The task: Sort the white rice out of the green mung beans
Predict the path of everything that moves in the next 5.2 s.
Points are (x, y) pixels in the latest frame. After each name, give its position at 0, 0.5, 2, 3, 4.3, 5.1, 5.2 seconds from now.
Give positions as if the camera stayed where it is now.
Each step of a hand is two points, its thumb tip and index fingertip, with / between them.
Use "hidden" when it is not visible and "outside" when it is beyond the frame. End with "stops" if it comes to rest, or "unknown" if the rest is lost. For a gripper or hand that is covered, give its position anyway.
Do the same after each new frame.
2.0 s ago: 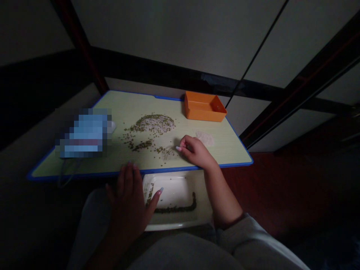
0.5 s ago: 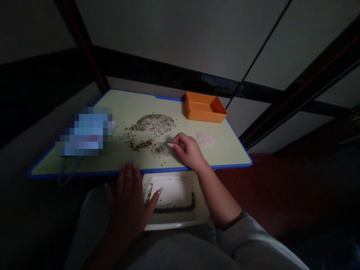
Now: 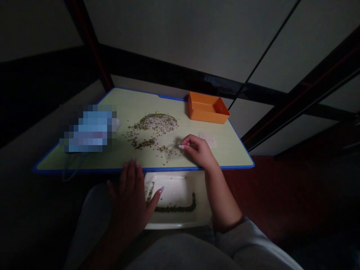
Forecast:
clear curved plastic scraper: (174, 148) (173, 147) (165, 157) (153, 152) (162, 155) stops
right hand: (180, 146)/(183, 148) (179, 145)/(183, 147) (173, 154)/(179, 154) (162, 148)/(166, 149) (168, 152)/(173, 152) (165, 152)/(169, 153) (165, 152)/(170, 154)

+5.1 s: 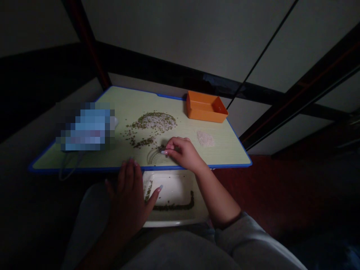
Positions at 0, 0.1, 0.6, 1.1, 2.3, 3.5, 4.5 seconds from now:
clear curved plastic scraper: (156, 154) (157, 154) (176, 141) (187, 144) (178, 148) (181, 149) (181, 147)
right hand: (163, 151)/(168, 152) (164, 151)/(168, 152) (186, 141)/(191, 143) (195, 142)/(198, 143) (185, 146)/(189, 148) stops

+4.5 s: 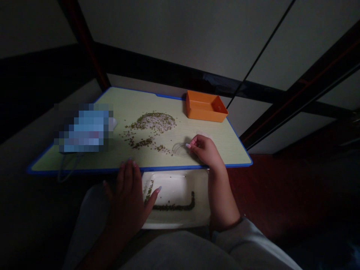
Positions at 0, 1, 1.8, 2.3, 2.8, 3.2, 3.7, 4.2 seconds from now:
clear curved plastic scraper: (180, 148) (177, 149) (181, 146) (185, 145) (184, 145) (181, 144) (185, 142) (197, 135)
right hand: (187, 145)/(191, 147) (185, 147)/(189, 149) (189, 146)/(194, 149) (192, 145)/(197, 149) (190, 146)/(195, 148) (188, 145)/(193, 148) (192, 143)/(196, 147) (203, 136)/(206, 140)

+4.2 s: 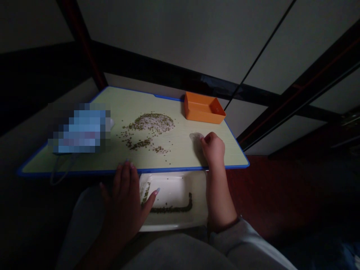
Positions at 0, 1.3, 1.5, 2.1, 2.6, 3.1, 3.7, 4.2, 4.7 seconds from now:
clear curved plastic scraper: (196, 137) (176, 135) (170, 140) (177, 146) stops
right hand: (202, 138)/(204, 141) (180, 138)/(181, 140) (176, 142)/(175, 142) (184, 144)/(183, 146) (187, 146)/(187, 149) stops

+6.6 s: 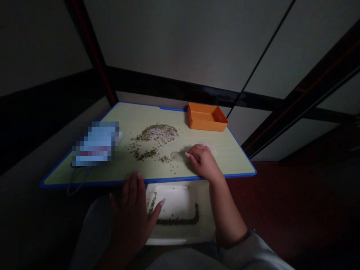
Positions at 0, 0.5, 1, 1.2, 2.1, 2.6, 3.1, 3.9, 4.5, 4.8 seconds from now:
clear curved plastic scraper: (178, 155) (177, 158) (179, 160) (178, 159) (176, 160) (177, 159) (177, 160) (170, 166) (170, 167) (174, 159)
right hand: (187, 155)/(187, 159) (186, 156)/(186, 161) (188, 157)/(188, 162) (187, 157)/(188, 162) (185, 158)/(186, 163) (185, 157)/(186, 161) (187, 158)/(187, 163) (179, 163)/(180, 167) (179, 164)/(180, 168) (184, 157)/(185, 162)

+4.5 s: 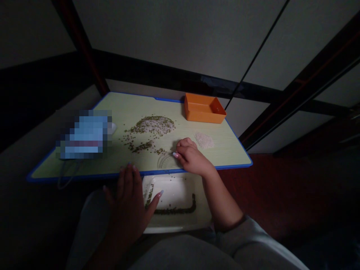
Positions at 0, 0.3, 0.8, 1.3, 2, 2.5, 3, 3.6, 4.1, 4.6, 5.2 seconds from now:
clear curved plastic scraper: (166, 159) (170, 151) (177, 141) (159, 143) (160, 151) (181, 145) (179, 146) stops
right hand: (175, 156)/(176, 160) (180, 149)/(181, 154) (185, 143)/(186, 146) (165, 145)/(167, 146) (169, 149)/(169, 150) (190, 140)/(191, 148) (187, 141)/(188, 148) (185, 144)/(187, 153) (188, 144)/(189, 151) stops

